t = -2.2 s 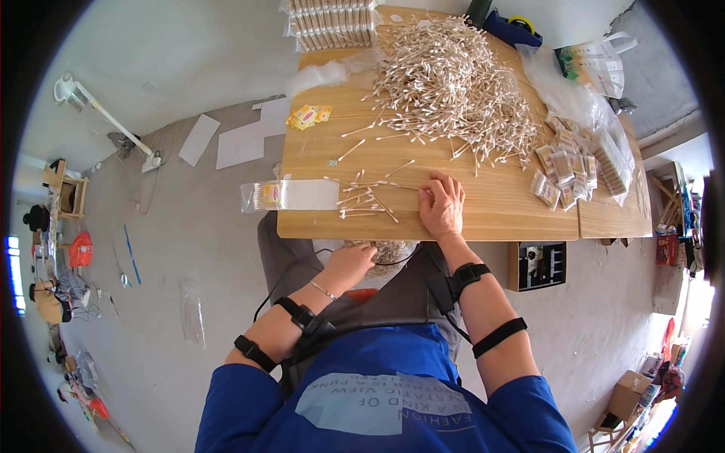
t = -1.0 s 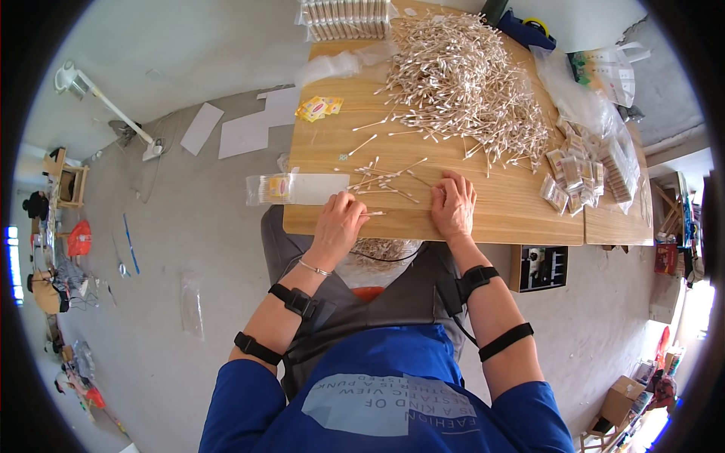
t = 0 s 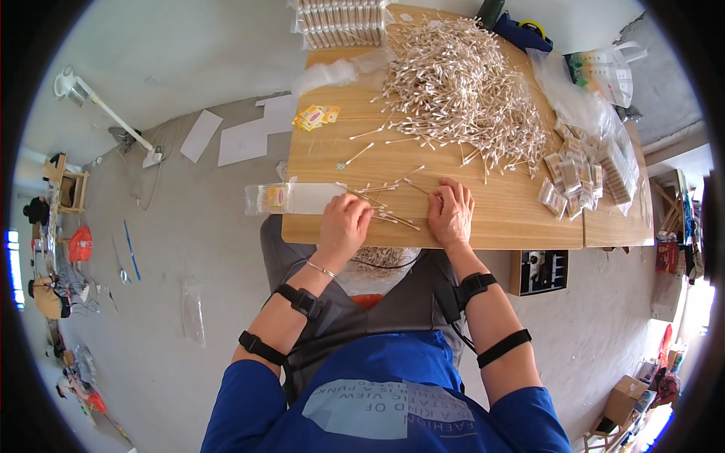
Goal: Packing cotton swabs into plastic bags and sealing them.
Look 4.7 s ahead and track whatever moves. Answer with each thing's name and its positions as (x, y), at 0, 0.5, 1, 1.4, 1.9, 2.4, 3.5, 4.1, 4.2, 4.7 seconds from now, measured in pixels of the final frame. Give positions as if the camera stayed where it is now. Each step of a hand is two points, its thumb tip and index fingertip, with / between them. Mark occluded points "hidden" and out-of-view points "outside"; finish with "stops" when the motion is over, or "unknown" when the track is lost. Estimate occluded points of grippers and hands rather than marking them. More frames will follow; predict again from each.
left hand: (368, 211)/(366, 204) (361, 172)/(360, 166) (365, 187)/(360, 185) (353, 182)/(350, 180) (347, 189)/(342, 189) (338, 175)/(342, 185) (343, 175)/(339, 174) (364, 192)/(358, 191) (370, 229)/(365, 226) (386, 225)/(390, 215)

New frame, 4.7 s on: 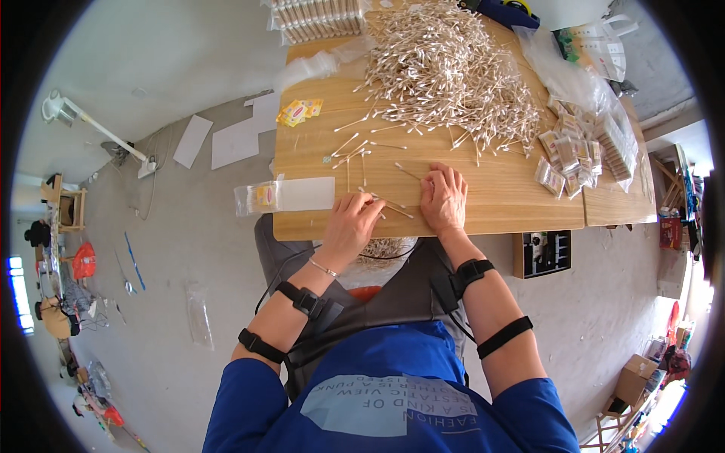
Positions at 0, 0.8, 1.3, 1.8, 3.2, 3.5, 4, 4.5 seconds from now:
cotton swab: (364, 168) (364, 168) (364, 168) (364, 168) (351, 195) hidden hidden hidden
left hand: (378, 215)/(382, 205) (376, 248)/(371, 244) (373, 214)/(368, 213) (385, 229)/(378, 228) (344, 211)/(339, 211) (361, 247)/(357, 245) (355, 173)/(350, 169) (382, 145)/(379, 139)

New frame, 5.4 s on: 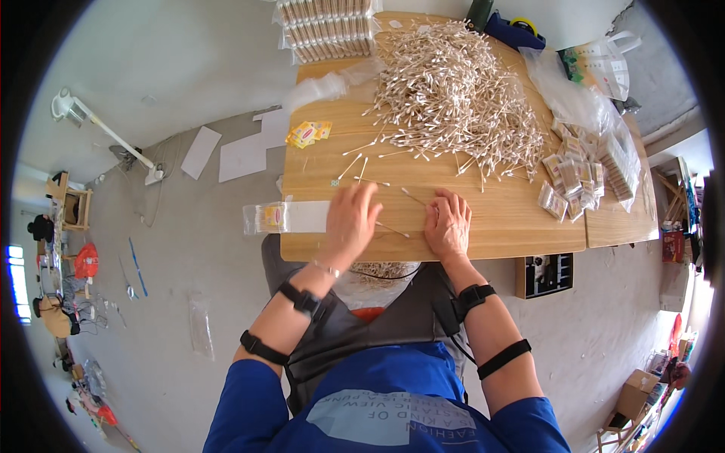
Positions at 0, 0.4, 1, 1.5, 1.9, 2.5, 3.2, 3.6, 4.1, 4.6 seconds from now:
left hand: (380, 210)/(374, 192) (365, 196)/(366, 188) (378, 160)/(374, 151) (374, 202)/(373, 194) (355, 198)/(352, 196) (345, 221)/(339, 199) (349, 220)/(336, 198) (350, 219)/(339, 195) (349, 218)/(343, 199) (349, 218)/(345, 201)
right hand: (430, 209)/(433, 202) (429, 209)/(432, 204) (427, 210)/(432, 205) (427, 209)/(431, 203) (428, 208)/(432, 203) (416, 230)/(418, 227) (380, 198)/(380, 191) (403, 187)/(402, 179) (428, 197)/(431, 190) (417, 216)/(416, 211)

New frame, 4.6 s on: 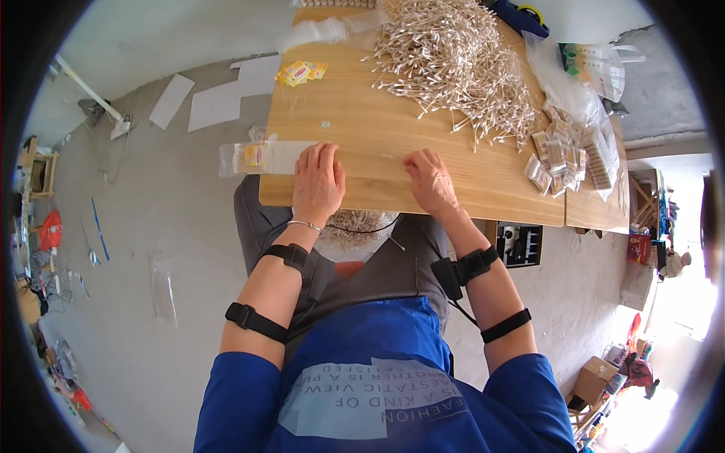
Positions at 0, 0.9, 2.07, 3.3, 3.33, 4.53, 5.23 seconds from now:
left hand: (336, 163)/(335, 144) (344, 166)/(339, 146) (340, 185)/(339, 160) (348, 179)/(344, 159) (345, 180)/(341, 160) (330, 166)/(332, 140) (333, 168)/(335, 144)
right hand: (408, 168)/(407, 164) (401, 249)/(398, 245) (361, 241)/(362, 236) (382, 235)/(377, 237) (381, 234)/(375, 236) (393, 194)/(403, 167) (379, 154)/(380, 155)

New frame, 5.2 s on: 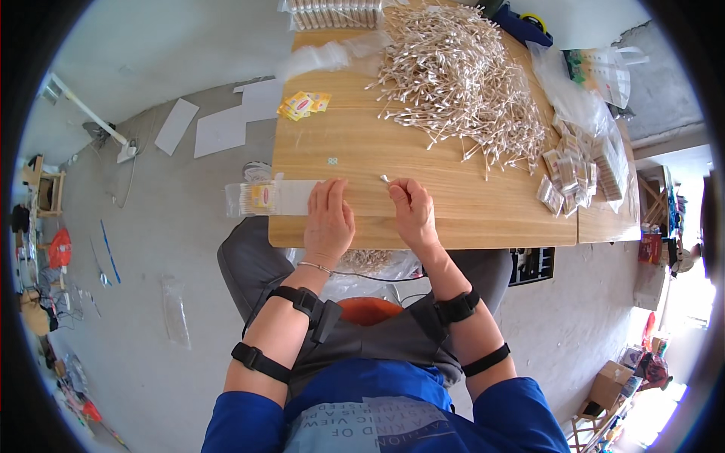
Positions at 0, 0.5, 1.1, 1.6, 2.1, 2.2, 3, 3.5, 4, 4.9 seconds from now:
cotton swab: (391, 185) (390, 198) (389, 195) (381, 201) (385, 242) (385, 240) (391, 241) (395, 236) (395, 241) (390, 243)
cotton swab: (392, 185) (410, 174) (426, 163) stops
left hand: (343, 204)/(344, 180) (343, 205)/(346, 182) (343, 203)/(345, 184) (351, 192)/(352, 184) (386, 227)/(389, 229) (388, 238)/(392, 240) (382, 238)/(381, 242) (392, 233)/(394, 222) (379, 225)/(398, 224) (380, 227)/(393, 226)
right hand: (390, 189)/(390, 189) (400, 201)/(405, 193) (394, 210)/(399, 200) (387, 213)/(387, 217) (381, 252)/(382, 255) (384, 257)/(377, 262) (401, 246)/(401, 242) (397, 248)/(396, 249) (400, 250)/(391, 254) (400, 249)/(386, 260)

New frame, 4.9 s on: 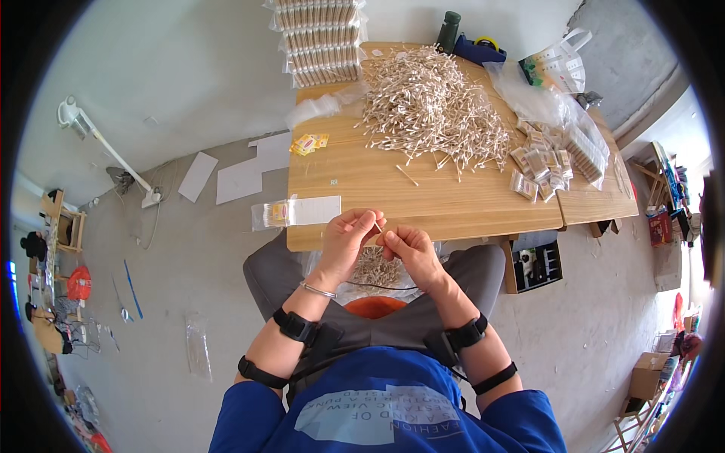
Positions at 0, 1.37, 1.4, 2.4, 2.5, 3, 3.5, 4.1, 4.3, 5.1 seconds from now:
cotton swab: (378, 228) hidden hidden (349, 219) stops
bunch of cotton swabs: hidden hidden hidden (391, 138) (368, 159) (364, 165) (364, 165) (374, 173) (370, 184) (365, 188)
left hand: (368, 213)/(379, 215) (346, 228)/(338, 204) (345, 226)/(337, 203) (346, 224)/(345, 217) (346, 224)/(344, 218) (348, 222)/(345, 216) stops
right hand: (386, 231)/(378, 244) (405, 183)/(406, 179) (405, 182)/(406, 177) (386, 178)/(392, 155) (369, 193)/(374, 169) (425, 170)/(431, 150) (417, 168)/(425, 150) (385, 197)/(385, 168) (373, 208)/(369, 181) (378, 180)/(382, 153)

